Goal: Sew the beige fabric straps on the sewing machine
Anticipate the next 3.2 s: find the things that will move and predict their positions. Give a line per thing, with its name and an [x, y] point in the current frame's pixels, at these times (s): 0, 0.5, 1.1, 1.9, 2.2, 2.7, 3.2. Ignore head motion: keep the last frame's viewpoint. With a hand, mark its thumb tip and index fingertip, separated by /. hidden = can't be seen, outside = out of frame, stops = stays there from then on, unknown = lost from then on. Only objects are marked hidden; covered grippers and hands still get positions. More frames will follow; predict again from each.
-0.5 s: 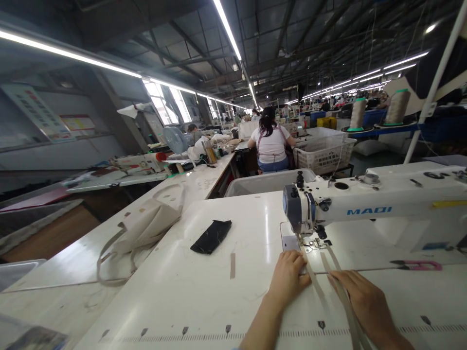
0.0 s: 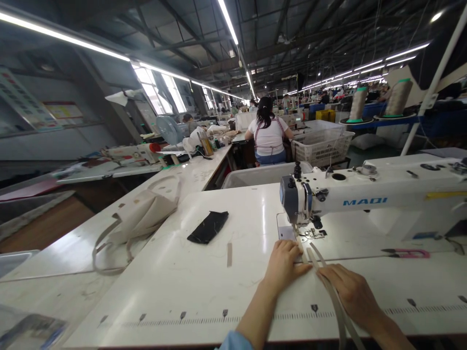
beige fabric strap: [334, 298] [329, 302] [327, 299] [323, 298] [317, 286] [307, 271] [310, 274]
beige fabric strap: [339, 301] [334, 302] [333, 298] [330, 297] [322, 286] [312, 270] [315, 273]
left hand: [311, 268]/[304, 257] [294, 256]/[303, 246] [295, 256]/[304, 247] [296, 257]/[304, 251] [306, 266]/[303, 252] [302, 265]/[301, 253] [302, 264]/[303, 253]
right hand: [328, 280]/[319, 276] [321, 275]/[312, 272] [314, 260]/[308, 260] [310, 267]/[306, 265] [314, 288]/[311, 285] unknown

